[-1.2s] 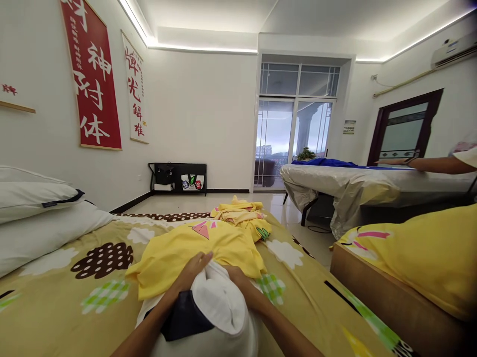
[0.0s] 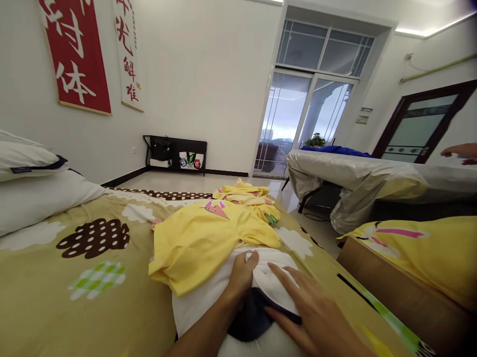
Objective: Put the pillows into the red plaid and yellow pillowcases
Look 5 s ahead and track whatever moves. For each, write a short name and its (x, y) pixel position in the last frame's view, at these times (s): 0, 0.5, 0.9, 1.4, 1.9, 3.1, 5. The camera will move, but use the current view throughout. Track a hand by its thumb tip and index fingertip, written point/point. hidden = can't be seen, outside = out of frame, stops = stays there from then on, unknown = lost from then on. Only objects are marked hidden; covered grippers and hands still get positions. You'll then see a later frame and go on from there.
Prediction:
white pillow with navy band: (242, 305) (235, 311) (243, 288) (224, 282) (225, 275) (260, 256) (205, 319)
yellow cartoon-print pillowcase: (209, 236) (209, 236) (209, 236) (211, 229) (215, 224) (194, 218) (184, 237)
left hand: (261, 248)/(260, 260) (222, 250)/(229, 251) (213, 263)/(225, 257) (186, 235)/(176, 246) (204, 228)/(209, 225) (179, 247)/(183, 241) (184, 265)/(187, 259)
right hand: (273, 312)/(268, 265) (253, 293)/(248, 270) (242, 268)/(242, 259) (222, 285)/(229, 275) (226, 283)/(232, 274) (288, 221)/(288, 234) (228, 290)/(229, 295)

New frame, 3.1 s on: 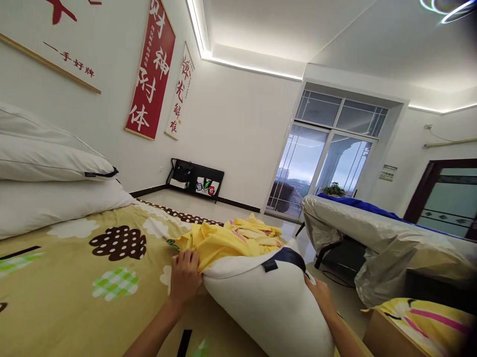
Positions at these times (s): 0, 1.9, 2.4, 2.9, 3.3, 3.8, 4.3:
white pillow with navy band: (268, 302) (215, 344) (243, 353) (224, 330) (222, 327) (249, 320) (258, 336)
yellow cartoon-print pillowcase: (212, 243) (207, 257) (199, 260) (200, 253) (203, 250) (209, 243) (214, 249)
left hand: (195, 268)/(199, 263) (202, 285)/(204, 279) (185, 294)/(189, 283) (178, 277)/(182, 277) (186, 247)/(183, 258) (206, 274)/(205, 276) (207, 281)/(213, 277)
right hand: (301, 270)/(300, 285) (240, 318)/(240, 325) outside/(230, 339) (213, 278)/(197, 264) (202, 277)/(195, 273) (249, 266)/(245, 268) (272, 290)/(262, 282)

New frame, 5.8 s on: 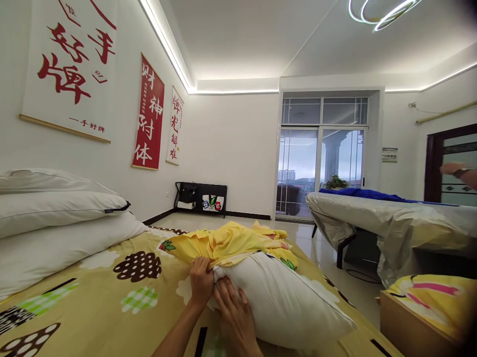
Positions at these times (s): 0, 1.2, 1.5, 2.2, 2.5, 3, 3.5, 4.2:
white pillow with navy band: (276, 300) (291, 309) (283, 317) (285, 328) (286, 336) (264, 343) (267, 346) (268, 278)
yellow cartoon-print pillowcase: (220, 244) (213, 235) (196, 253) (206, 253) (193, 269) (206, 248) (206, 248) (258, 210)
left hand: (207, 266)/(212, 271) (228, 242)/(234, 252) (252, 251)/(253, 259) (262, 273)/(262, 279) (280, 291)/(283, 288) (286, 279)/(286, 283) (268, 277)/(267, 280) (210, 249)/(212, 254)
right hand: (215, 303)/(212, 285) (242, 317)/(225, 295) (251, 310)/(246, 284) (278, 318)/(268, 295) (304, 299)/(299, 277) (274, 290)/(272, 289) (311, 351)/(296, 319) (288, 302)/(282, 305)

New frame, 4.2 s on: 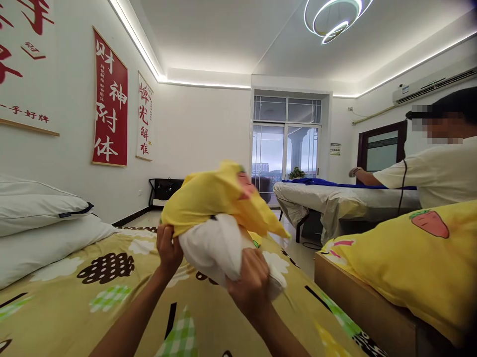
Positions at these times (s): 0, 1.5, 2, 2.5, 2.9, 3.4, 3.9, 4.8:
white pillow with navy band: (220, 250) (202, 300) (187, 309) (183, 307) (183, 315) (187, 300) (203, 287) hidden
yellow cartoon-print pillowcase: (216, 198) (186, 249) (186, 249) (186, 249) (188, 251) (193, 247) (191, 241) (171, 241)
left hand: (175, 236)/(178, 241) (175, 329)/(174, 322) (177, 282)/(170, 294) (169, 271)/(175, 279) (176, 286)/(179, 284) (171, 265)/(173, 269) (186, 267)/(187, 277) (192, 264)/(201, 263)

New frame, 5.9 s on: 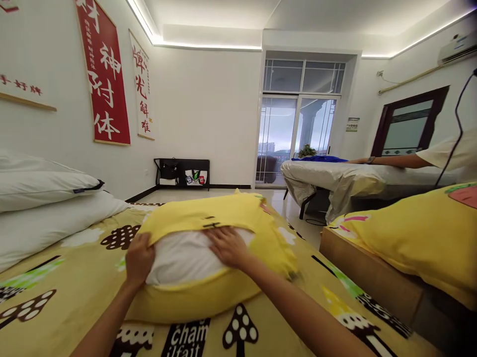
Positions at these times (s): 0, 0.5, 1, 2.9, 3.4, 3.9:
white pillow with navy band: (194, 258) (191, 258) (186, 243) (195, 304) (198, 304) (166, 255)
yellow cartoon-print pillowcase: (212, 258) (201, 258) (205, 269) (201, 244) (203, 229) (181, 209)
left hand: (148, 238)/(153, 234) (139, 251)/(145, 243) (128, 241)/(126, 250) (100, 185)/(102, 190) (81, 167)/(84, 170) (79, 151)/(81, 153)
right hand: (211, 240)/(208, 226) (242, 221)/(245, 212) (258, 199)/(253, 190) unknown

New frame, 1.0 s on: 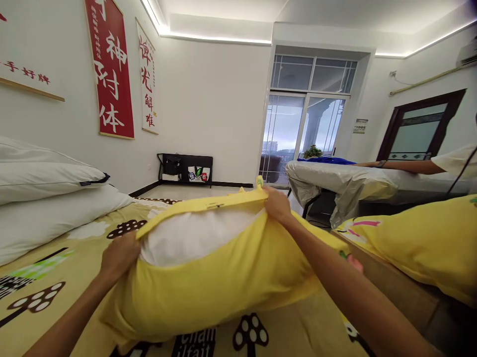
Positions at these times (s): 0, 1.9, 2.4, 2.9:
white pillow with navy band: (198, 243) (212, 308) (223, 313) (185, 257)
yellow cartoon-print pillowcase: (216, 270) (215, 246) (222, 231) (197, 207)
left hand: (138, 239)/(136, 248) (115, 182)/(116, 187) (95, 162)/(98, 165) (93, 146)/(94, 148)

